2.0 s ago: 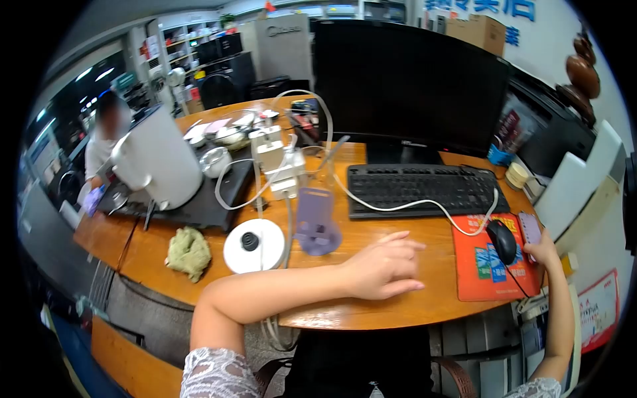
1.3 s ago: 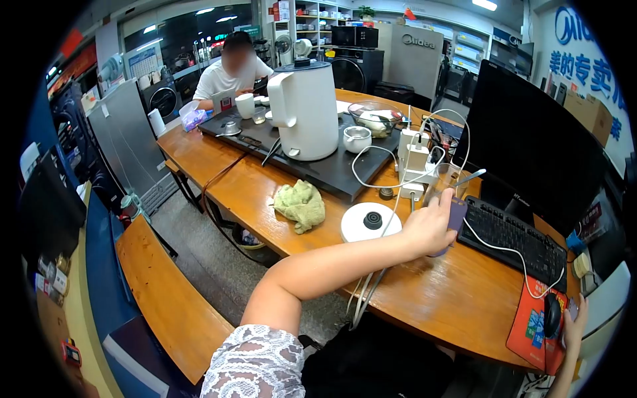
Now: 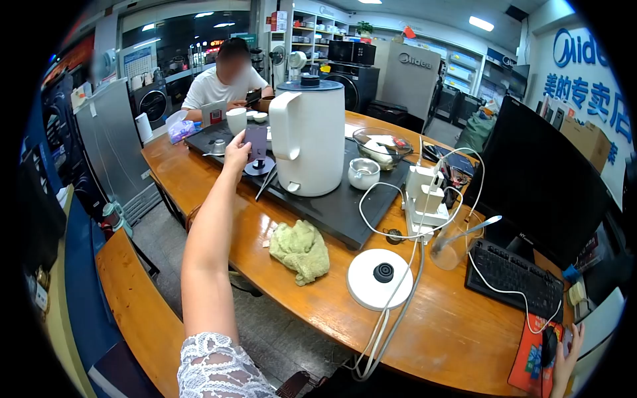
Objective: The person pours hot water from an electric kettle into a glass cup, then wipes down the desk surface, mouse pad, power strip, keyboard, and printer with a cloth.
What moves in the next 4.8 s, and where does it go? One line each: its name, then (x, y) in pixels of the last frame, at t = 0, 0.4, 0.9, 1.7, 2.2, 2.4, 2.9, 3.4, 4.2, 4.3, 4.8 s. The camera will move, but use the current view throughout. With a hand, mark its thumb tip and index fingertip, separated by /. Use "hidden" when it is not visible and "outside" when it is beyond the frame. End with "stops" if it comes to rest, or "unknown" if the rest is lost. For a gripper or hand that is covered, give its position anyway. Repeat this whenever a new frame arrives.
left hand: (251, 142)/(250, 129) (237, 158)/(236, 147) (283, 335)/(272, 317) (347, 387)/(343, 370) (381, 366)/(377, 355) (372, 364)/(370, 351) (379, 365)/(375, 353) (390, 364)/(385, 352) (400, 363)/(398, 349) (398, 362)/(396, 349) outside/(381, 395)
right hand: (565, 347)/(576, 326) (556, 343)/(568, 323) outside outside/(469, 394) (555, 365)/(570, 349) (539, 357)/(559, 336) (560, 366)/(564, 358) (554, 368)/(570, 348) (541, 359)/(552, 341) stops

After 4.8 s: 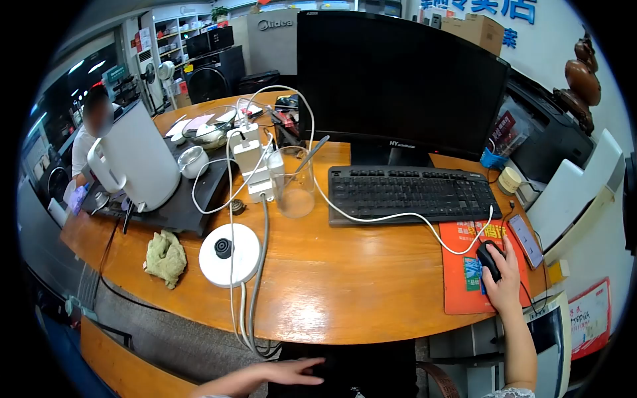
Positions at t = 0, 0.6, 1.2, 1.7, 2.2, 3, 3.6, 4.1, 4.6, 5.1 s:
glass cup with gold handle: (294, 185) (293, 184) (211, 210) (97, 259) (109, 288) (112, 290) (174, 337) (190, 330) (159, 308) (85, 240)
metal spoon: (308, 158) (312, 155) (202, 200) (105, 255) (116, 289) (121, 290) (182, 347) (202, 333) (172, 344) (77, 240)
left hand: (320, 380)/(321, 362) (314, 170)/(267, 139) (178, 175)/(187, 127) (108, 279)/(63, 238) (121, 311)/(64, 284) (121, 312)/(69, 290) (179, 385)/(109, 356) (196, 372)/(121, 339) (168, 353)/(102, 288) (77, 225)/(58, 230)
right hand: (488, 272)/(492, 247) (493, 271)/(507, 238) (495, 273)/(508, 240) (486, 269)/(502, 238) unknown

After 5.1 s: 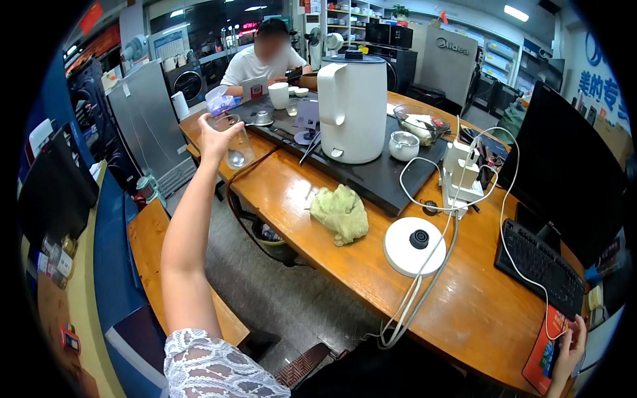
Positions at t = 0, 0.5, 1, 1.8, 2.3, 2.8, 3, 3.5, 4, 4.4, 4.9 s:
glass cup with gold handle: (234, 142) (243, 145) (239, 149) (227, 139) (248, 168) (275, 194) (277, 195) (282, 195) (286, 193) (271, 161) (239, 140)
metal spoon: (227, 137) (236, 128) (232, 146) (242, 145) (254, 144) (266, 174) (269, 172) (274, 180) (277, 179) (262, 149) (231, 131)
white electric kettle: (353, 108) (353, 108) (353, 108) (353, 72) (328, 132) (367, 151) (374, 157) (388, 148) (390, 162) (363, 147) (351, 97)
left hand: (241, 124)/(208, 115) (256, 128)/(222, 118) (215, 153)/(200, 137) (208, 133)/(210, 147) (223, 148)/(216, 165) (239, 171)/(235, 189) (246, 169)/(233, 190) (248, 173)/(238, 192) (251, 171)/(238, 191) (235, 147)/(232, 162) (220, 134)/(222, 147)
right hand: (572, 331)/(578, 316) (580, 337)/(589, 322) (326, 94)/(356, 80) (362, 14)/(376, 28) (268, 18)/(310, 24) (269, 70)/(313, 65) (274, 74)/(320, 68) (292, 52)/(330, 46) (317, 49)/(353, 57) (353, 25)/(385, 42) (366, 29)/(377, 48)

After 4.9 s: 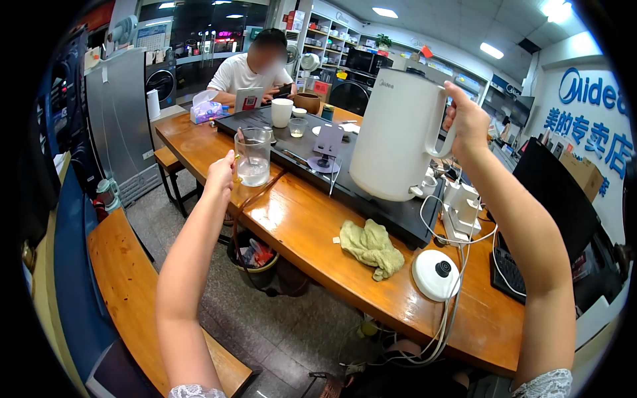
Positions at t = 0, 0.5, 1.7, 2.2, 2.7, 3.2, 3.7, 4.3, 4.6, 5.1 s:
metal spoon: (245, 145) (250, 150) hidden hidden hidden hidden hidden hidden hidden (273, 155)
white electric kettle: (397, 135) (394, 147) (388, 147) stops
left hand: (232, 147)/(234, 163) (235, 150)/(238, 164) (569, 380)/(563, 377) (488, 371)/(487, 368) (408, 394)/(414, 379) (407, 385)/(399, 359) (407, 383)/(392, 357) (407, 382)/(393, 356) (405, 381)/(392, 355) (403, 378)/(393, 356)
right hand: (448, 84)/(451, 104) (432, 103)/(435, 121) unknown

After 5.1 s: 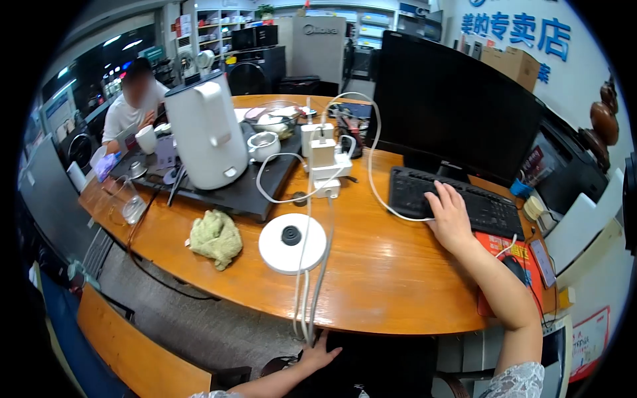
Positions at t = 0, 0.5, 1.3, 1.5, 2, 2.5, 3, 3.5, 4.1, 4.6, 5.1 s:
green cloth: (215, 238) (215, 238) (176, 228) (180, 232) (183, 239) stops
round white kettle base: (293, 243) (293, 243) (293, 243) (293, 243) (293, 243) (293, 243) (293, 243) (293, 243) (293, 243) (293, 243) (306, 250)
small round dark lid: (300, 199) (300, 199) (300, 199) (300, 199) (300, 199) (318, 198) (348, 197) (283, 193) (232, 191) stops
white power strip with chargers: (324, 159) (324, 159) (324, 159) (324, 159) (324, 159) (324, 159) (324, 159) (324, 159) (324, 159) (308, 160) (307, 160)
white charging cable: (406, 218) (392, 213) (403, 223) stops
left hand: (342, 349)/(326, 327) (339, 359)/(331, 335) (182, 243)/(171, 222) (197, 251)/(187, 228) (312, 290)/(303, 287) (279, 281)/(277, 265) (228, 235)/(223, 217) (217, 213)/(211, 188) (316, 286)/(300, 279) (220, 215)/(223, 229) (204, 253)/(207, 246)
right hand: (431, 218)/(430, 194) (417, 212)/(414, 188) (434, 261)/(424, 239) (423, 265)/(414, 243) (381, 280)/(378, 274) (297, 205)/(304, 196) (348, 203)/(352, 197) (245, 194)/(252, 185) (325, 220)/(333, 229) (287, 219)/(283, 211) (303, 249)/(306, 233)

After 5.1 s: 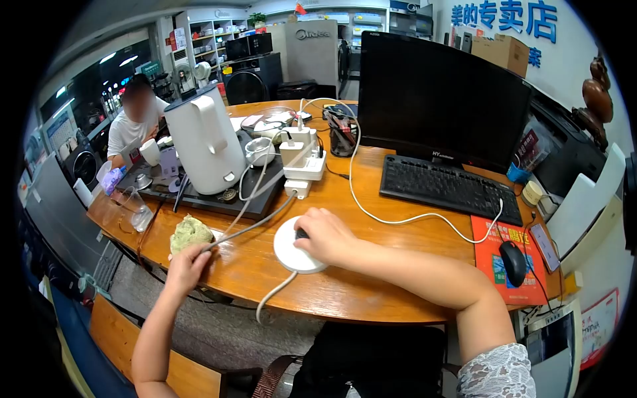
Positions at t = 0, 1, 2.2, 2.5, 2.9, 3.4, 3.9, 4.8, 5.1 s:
green cloth: (190, 235) (190, 235) (190, 235) (190, 235) (192, 238) (152, 274) (416, 254) (381, 229) (364, 187)
round white kettle base: (302, 245) (165, 208) (214, 187) (214, 191) (210, 193) hidden hidden hidden hidden
white charging cable: (393, 223) (393, 223) (393, 223) (393, 223) (393, 223) (386, 201) (427, 168) (410, 212) (410, 212)
left hand: (207, 252)/(210, 245) (162, 239)/(173, 242) (202, 196)/(200, 195) (192, 199)/(189, 198) (184, 253)/(183, 237) (128, 275)/(132, 251) (390, 233)/(386, 227) (306, 205)/(310, 199) (308, 202)/(297, 189)
right hand: (298, 243)/(300, 228) (193, 116)/(208, 110) (200, 95)/(207, 96) (176, 113)/(191, 109) (319, 163)/(326, 163) (397, 204)/(400, 204) (449, 191)/(446, 166) (355, 230)/(356, 223) (343, 179)/(355, 167)

